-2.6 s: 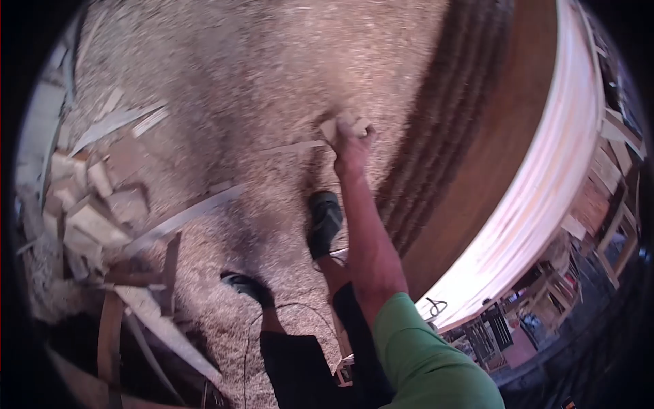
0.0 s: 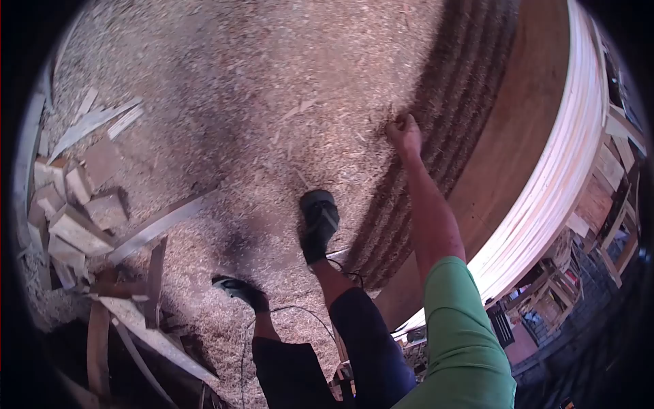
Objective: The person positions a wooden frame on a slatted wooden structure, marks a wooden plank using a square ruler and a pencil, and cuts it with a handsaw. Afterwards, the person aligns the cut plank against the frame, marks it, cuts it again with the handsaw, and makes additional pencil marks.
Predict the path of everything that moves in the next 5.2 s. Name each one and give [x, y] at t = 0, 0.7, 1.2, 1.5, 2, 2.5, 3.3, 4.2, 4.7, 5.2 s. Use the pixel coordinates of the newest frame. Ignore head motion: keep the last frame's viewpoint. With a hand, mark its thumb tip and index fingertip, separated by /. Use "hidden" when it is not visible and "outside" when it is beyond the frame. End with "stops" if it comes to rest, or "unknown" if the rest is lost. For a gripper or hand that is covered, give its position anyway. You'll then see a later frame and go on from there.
small wood scrap: hidden [188, 95] [201, 89] [201, 89] hidden hidden hidden hidden hidden hidden
long narrow wood offcut: [163, 223] [163, 223] [162, 225] [149, 235] hidden hidden hidden hidden hidden hidden

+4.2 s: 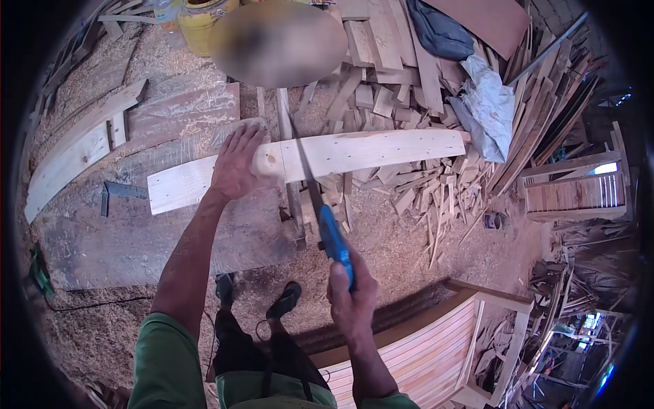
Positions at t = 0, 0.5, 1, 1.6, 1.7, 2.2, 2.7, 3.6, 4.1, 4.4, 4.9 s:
pale wooden plank: [296, 161] [302, 158] [306, 156] [274, 161] [301, 157] [276, 161] stops
handsaw with blue handle: [321, 207] [303, 194] [299, 173] [283, 139] [288, 155] [282, 131] [278, 122] [280, 128] [284, 144] [296, 181] [299, 187]
left hand: [273, 171]/[260, 130] [274, 140]/[253, 131] [273, 142]/[253, 131] [273, 140]/[252, 132] [273, 141]/[252, 132] [265, 137]/[256, 135] [265, 134]/[255, 133] stops
right hand: [334, 265]/[340, 241] [323, 252]/[325, 230] [324, 234]/[321, 218] [297, 179]/[299, 172] [310, 204]/[311, 195] [295, 160]/[296, 163] [292, 149]/[293, 156] [292, 162]/[297, 162] [296, 180]/[300, 179] [318, 219]/[315, 220] [319, 226]/[320, 226]

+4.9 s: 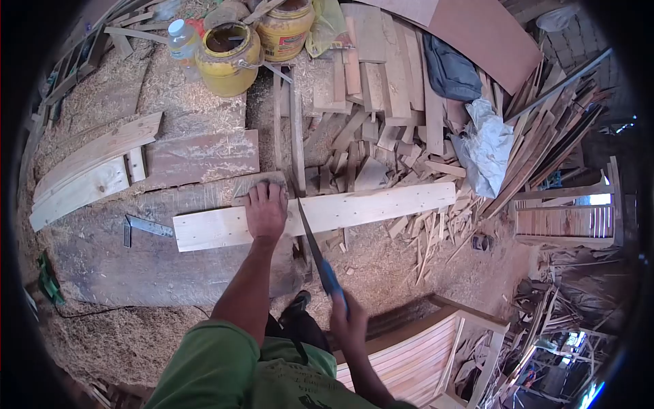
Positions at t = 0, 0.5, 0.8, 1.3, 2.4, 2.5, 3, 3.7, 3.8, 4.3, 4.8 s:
handsaw with blue handle: [318, 256] [318, 260] [300, 195] [300, 194] [305, 207] [312, 241] [312, 242] [316, 266] [302, 205] stops
right hand: [332, 286]/[331, 281] [331, 292]/[330, 285] [311, 221]/[309, 225] [312, 226]/[310, 228] [311, 229]/[311, 230] [325, 275]/[324, 271] [326, 278]/[324, 274] [327, 297]/[328, 289] [313, 244]/[315, 241] [314, 247]/[314, 246] [313, 251]/[314, 248]

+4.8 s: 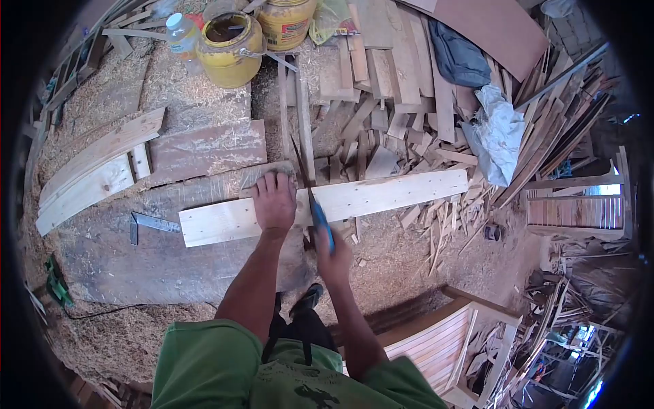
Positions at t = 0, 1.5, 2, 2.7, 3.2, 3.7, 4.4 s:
handsaw with blue handle: [313, 199] [316, 218] [316, 221] [318, 224] [321, 235] [322, 235] [330, 271]
right hand: [324, 242]/[325, 239] [327, 259]/[329, 251] [325, 261]/[328, 252] [329, 260]/[329, 255] [329, 266]/[332, 256] [328, 263]/[332, 256] [336, 299]/[342, 288]

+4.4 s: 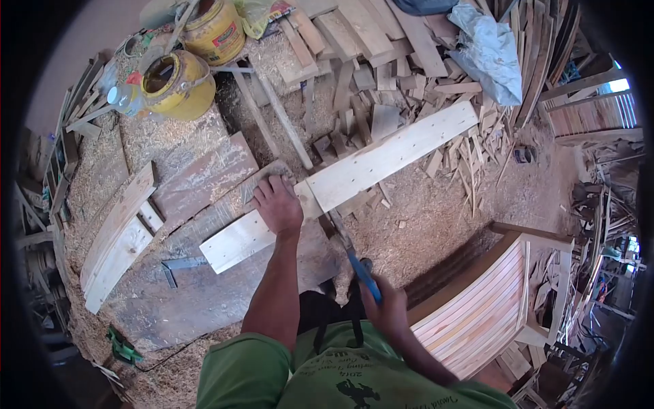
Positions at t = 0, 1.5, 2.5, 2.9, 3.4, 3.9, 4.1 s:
pale wooden plank: [306, 199] [305, 202] [256, 232] [256, 241] [284, 214] [262, 225] [239, 240]
sawn-off pale plank piece: hidden hidden [369, 203] [369, 203] [365, 201] [367, 204] [386, 234]
handsaw with blue handle: [350, 256] [355, 259] [346, 254] [186, 190] [198, 183] stops
left hand: [285, 177]/[277, 178] [285, 179]/[277, 180] [285, 180]/[276, 179] [292, 179]/[283, 177] [300, 178]/[287, 171] [325, 206]/[302, 175] [314, 229]/[296, 185]
right hand: [361, 284]/[366, 271] [366, 284]/[368, 277] [356, 283]/[360, 262] [219, 213]/[212, 197] [353, 208]/[370, 185] [363, 221]/[377, 196] [369, 254]/[392, 220]

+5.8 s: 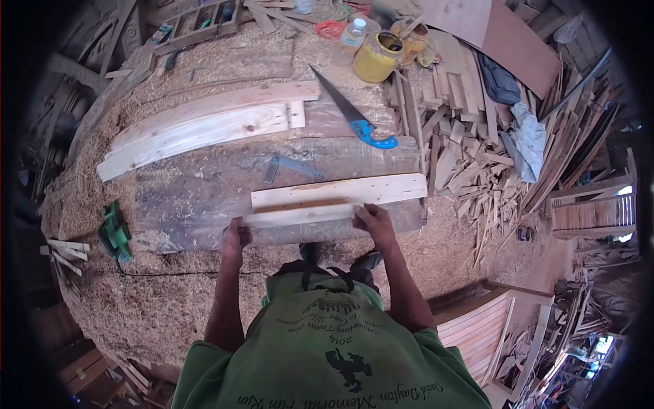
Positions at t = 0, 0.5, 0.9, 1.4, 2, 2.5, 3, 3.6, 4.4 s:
pale wooden plank: [299, 215] [305, 201] [307, 200] [307, 198] [309, 200] [319, 200] [307, 203] [308, 204] [317, 198]
yellow pencil: hidden hidden hidden hidden hidden hidden hidden [425, 182] [382, 213]
left hand: [241, 216]/[246, 224] [254, 206]/[248, 204] [253, 205]/[250, 203] [253, 202]/[250, 199] [257, 197]/[253, 201] [262, 185]/[252, 205] [258, 187]/[245, 207] [257, 188]/[244, 207] [280, 191]/[253, 185]
right hand: [358, 208]/[355, 208] [356, 196]/[355, 184] [355, 196]/[360, 181] [356, 197]/[357, 186] [355, 198]/[356, 190] [385, 182]/[384, 175] [608, 240]/[608, 233] [431, 205]/[429, 191] [388, 224]/[384, 215]

